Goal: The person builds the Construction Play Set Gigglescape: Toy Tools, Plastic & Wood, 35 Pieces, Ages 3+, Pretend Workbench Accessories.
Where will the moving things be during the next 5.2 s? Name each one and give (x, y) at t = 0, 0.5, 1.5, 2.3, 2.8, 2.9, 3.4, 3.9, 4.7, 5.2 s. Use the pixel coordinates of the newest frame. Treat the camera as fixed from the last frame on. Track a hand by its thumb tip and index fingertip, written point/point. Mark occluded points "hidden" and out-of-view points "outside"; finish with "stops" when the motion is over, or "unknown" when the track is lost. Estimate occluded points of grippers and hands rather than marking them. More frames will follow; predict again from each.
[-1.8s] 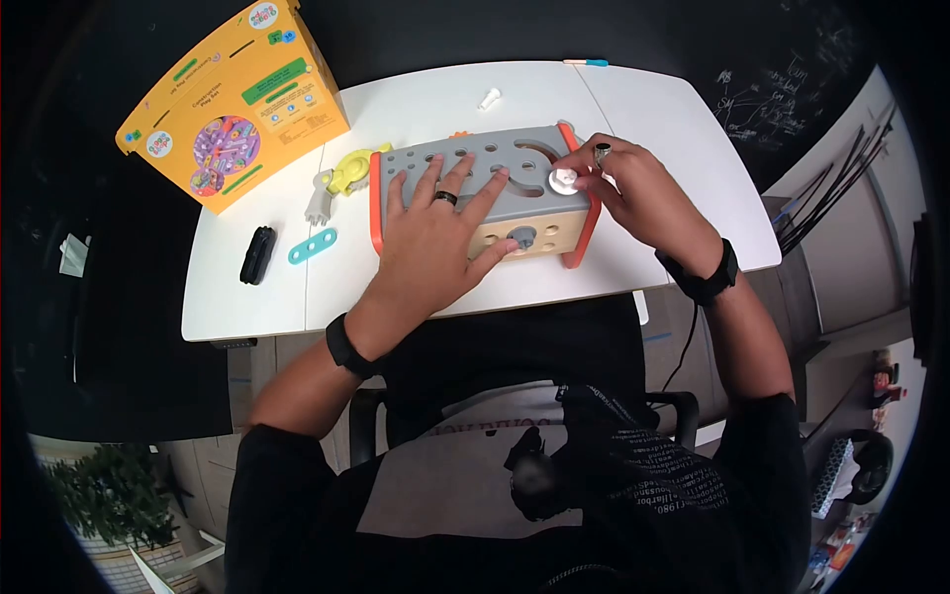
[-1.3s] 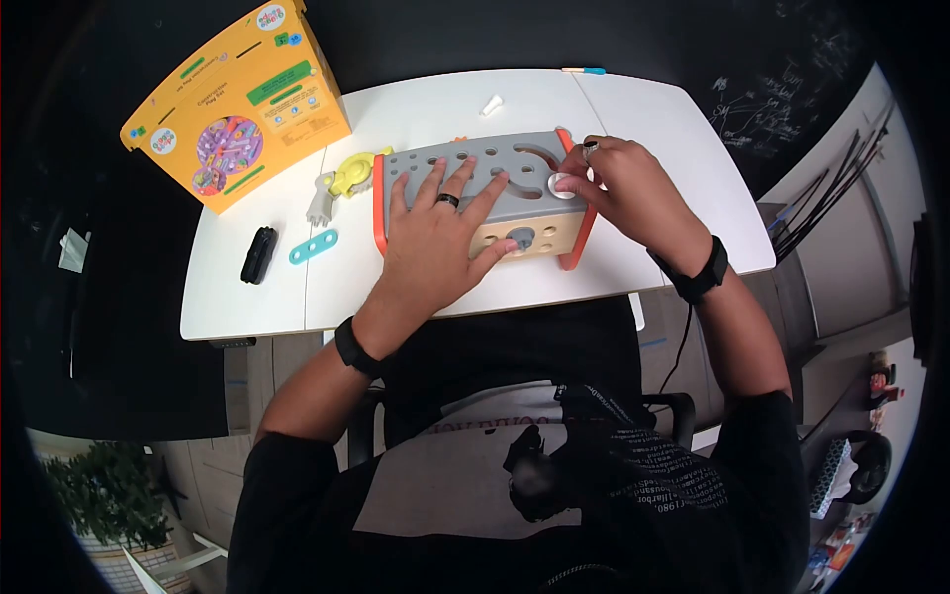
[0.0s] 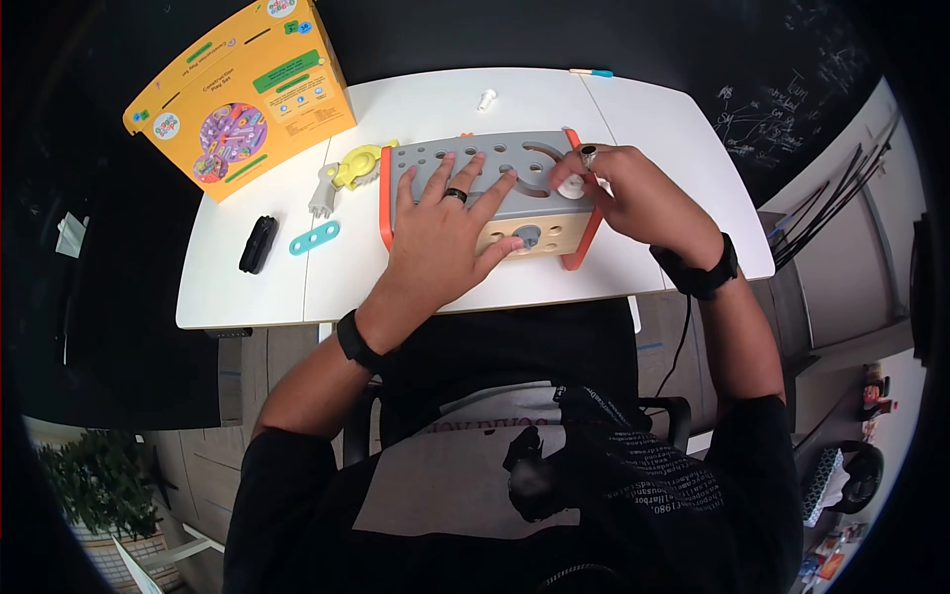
white toy bolt: (485, 99) (485, 99) (485, 99) (485, 99) (485, 99) (487, 99) (493, 98) (510, 111) (582, 91) (566, 215)
orange toy gear: (466, 134) (466, 134) (466, 134) (466, 134) (466, 134) (466, 134) (466, 134) (466, 134) (462, 111) (458, 238)
left hand: (518, 238)/(511, 170) (518, 237)/(511, 169) (503, 233)/(483, 141) (409, 261)/(402, 151) (412, 264)/(400, 156) (413, 266)/(402, 158) (416, 279)/(405, 152) (447, 121)/(456, 112) (463, 126)/(463, 113) (447, 258)/(455, 241)
right hand: (580, 187)/(561, 179) (570, 184)/(569, 172) (573, 205)/(568, 154) (600, 163)/(597, 129) (520, 126)/(491, 92) (518, 123)/(486, 93) (512, 111)/(492, 105) (518, 127)/(513, 124) (576, 103)/(578, 91) (594, 276)/(582, 242)

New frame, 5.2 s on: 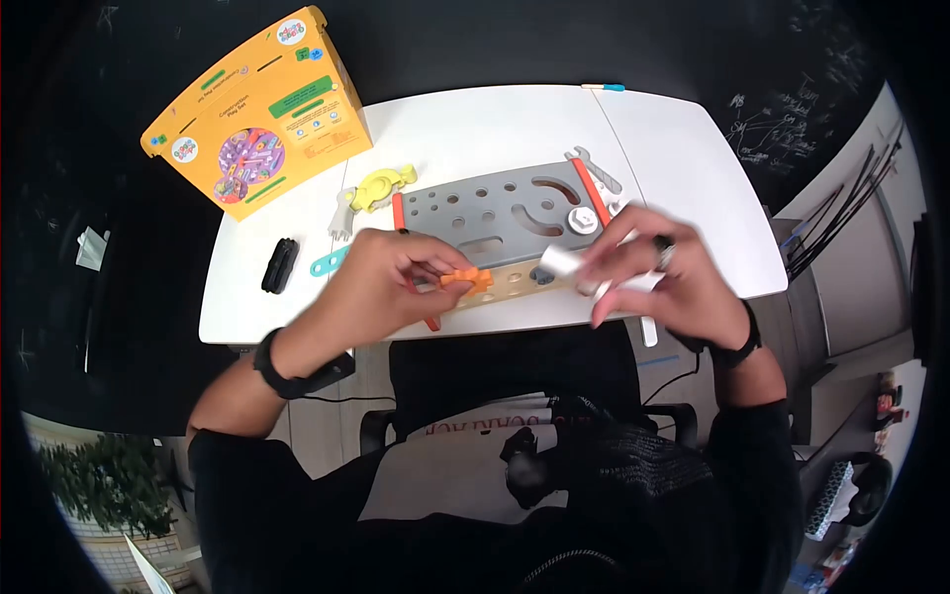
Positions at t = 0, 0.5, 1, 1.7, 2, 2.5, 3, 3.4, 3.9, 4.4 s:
toy workbench with gray top and orange ends: (500, 230) (500, 230) (502, 225) (500, 226) (500, 225) (500, 223) (498, 220) (500, 219) (492, 210) (489, 204)
white toy bolt: (564, 264) (497, 307) (490, 302) (485, 295) (485, 291) (483, 287) (483, 283) (492, 274) (529, 246) (520, 247)
orange toy gear: (468, 278) (481, 277) (495, 279) (493, 277) (493, 275) (495, 273) (493, 269) (489, 260) (518, 239) (511, 241)
left hand: (459, 292)/(466, 276) (478, 285)/(475, 277) (483, 286)/(479, 274) (484, 276)/(474, 240) (485, 271)/(476, 242) (486, 270)/(477, 241) (484, 267)/(475, 238) (463, 250)/(451, 195) (465, 288)/(433, 192) (368, 257)/(353, 236)
right hand: (595, 314)/(583, 282) (510, 347)/(514, 328) (488, 309)/(496, 244) (484, 308)/(496, 236) (483, 306)/(495, 237) (482, 299)/(491, 231) (482, 295)/(489, 231) (496, 281)/(495, 221) (538, 248)/(513, 201) (546, 220)/(537, 182)

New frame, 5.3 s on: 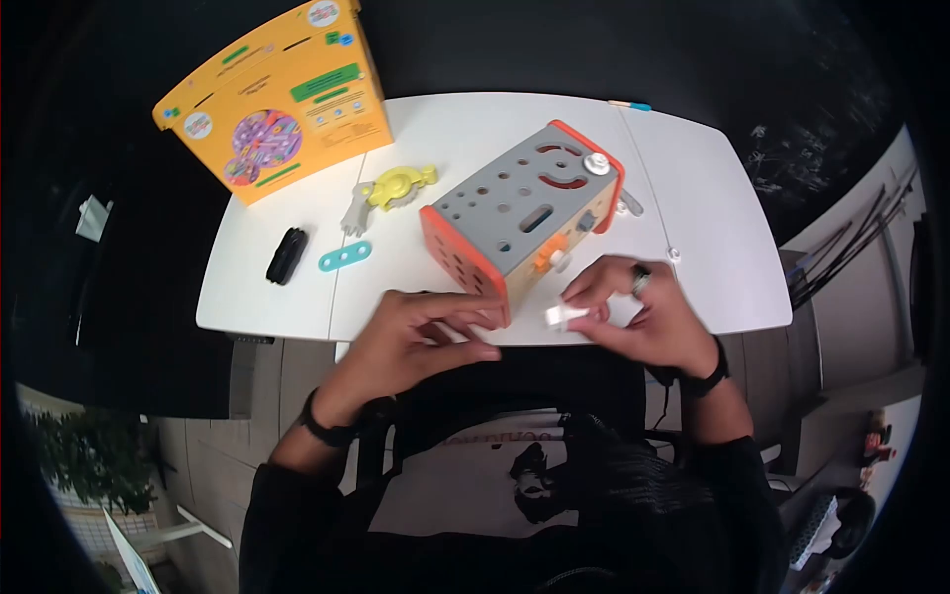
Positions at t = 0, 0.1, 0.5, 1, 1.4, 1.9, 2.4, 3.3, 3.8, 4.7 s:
toy workbench with gray top and orange ends: (521, 215) (521, 215) (515, 220) (515, 218) (523, 214) (521, 216) (503, 212) (461, 210) hidden hidden
white toy bolt: (566, 315) (523, 328) (425, 259) (434, 234) hidden hidden hidden hidden hidden hidden
white toy nut: (620, 208) (620, 208) hidden hidden hidden hidden hidden (621, 203) (567, 219) hidden
left hand: (489, 347)/(500, 308) (500, 347)/(515, 306) (427, 277)/(420, 248) (439, 245)/(416, 196) (502, 216)/(433, 176) (452, 198)/(428, 179) (409, 220)/(405, 194) (417, 228)/(437, 234) unknown
right hand: (573, 326)/(592, 310) (537, 339)/(552, 324) (521, 281)/(528, 215) (528, 276)/(517, 213) (528, 283)/(515, 212) (631, 192)/(640, 172) (605, 210)/(599, 184) (627, 211)/(616, 202) (571, 222)/(568, 208) (484, 269)/(484, 268)

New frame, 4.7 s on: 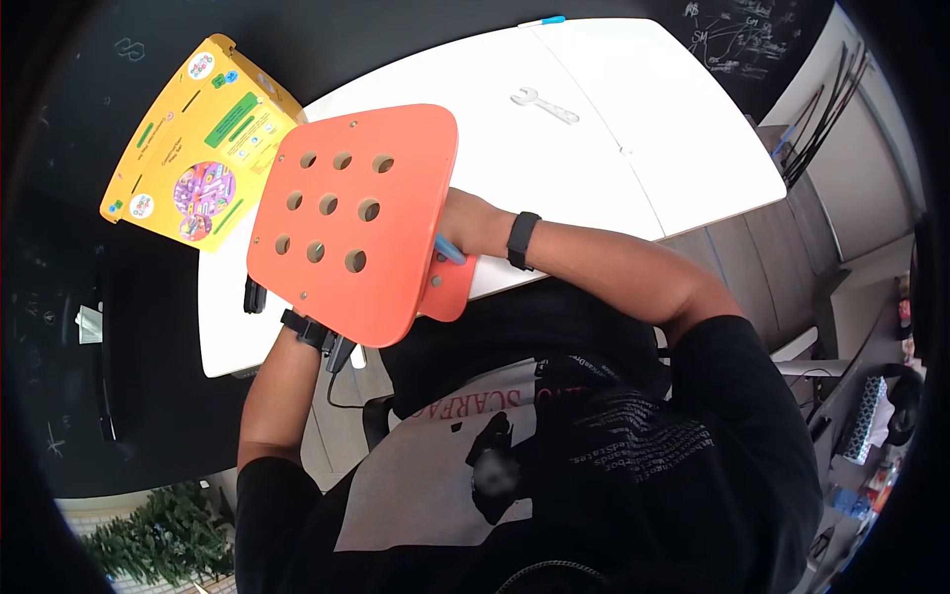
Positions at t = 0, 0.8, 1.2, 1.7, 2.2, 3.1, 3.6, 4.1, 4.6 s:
toy workbench with gray top and orange ends: hidden hidden hidden hidden hidden (417, 170) (417, 172) (444, 174) (457, 175)
right hand: (416, 232)/(419, 230) (410, 233)/(411, 226) (409, 232)/(419, 230) (417, 238)/(425, 232) (407, 225)/(410, 227) (488, 204)/(503, 59) (511, 199)/(516, 103) (547, 170)/(530, 118) (554, 186)/(542, 136)

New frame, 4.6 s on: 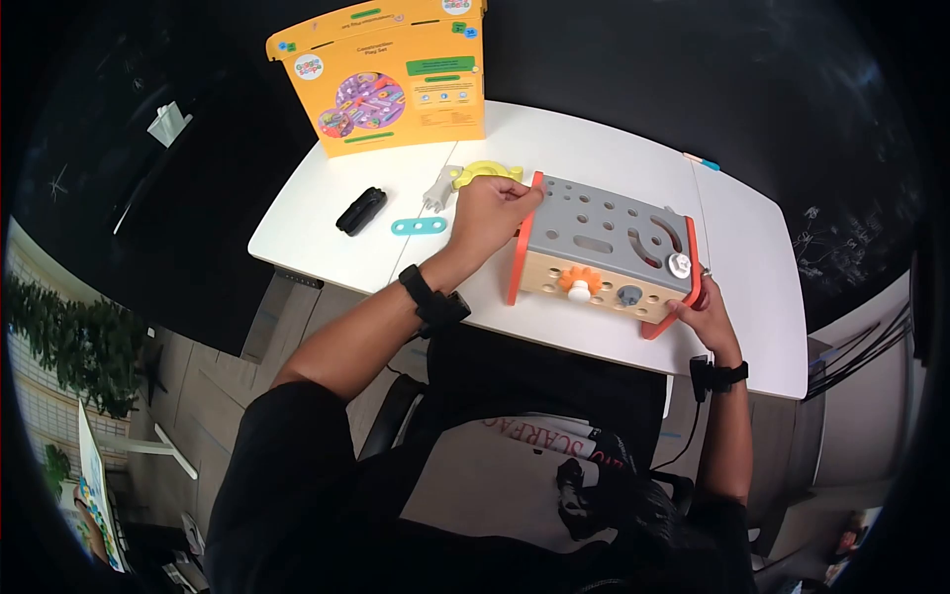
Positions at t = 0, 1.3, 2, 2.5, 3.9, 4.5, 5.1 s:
yellow toy saw with gray mount: (479, 177) (563, 131) (569, 145) (574, 166) (575, 166) (575, 166) (564, 202)
teal three-hole strip: (419, 226) (419, 226) hidden hidden (563, 224) stops
left hand: (542, 189)/(533, 200) (550, 153)/(558, 108) (545, 161)/(558, 117) (549, 170)/(571, 125) (561, 247)/(568, 213) (551, 253)/(549, 197) (543, 262)/(548, 186)
right hand: (667, 302)/(675, 259) (648, 309)/(653, 299) (650, 307)/(654, 303) (651, 307)/(655, 303) (651, 306)/(655, 301) (707, 285)/(738, 230) (577, 292)/(581, 260)

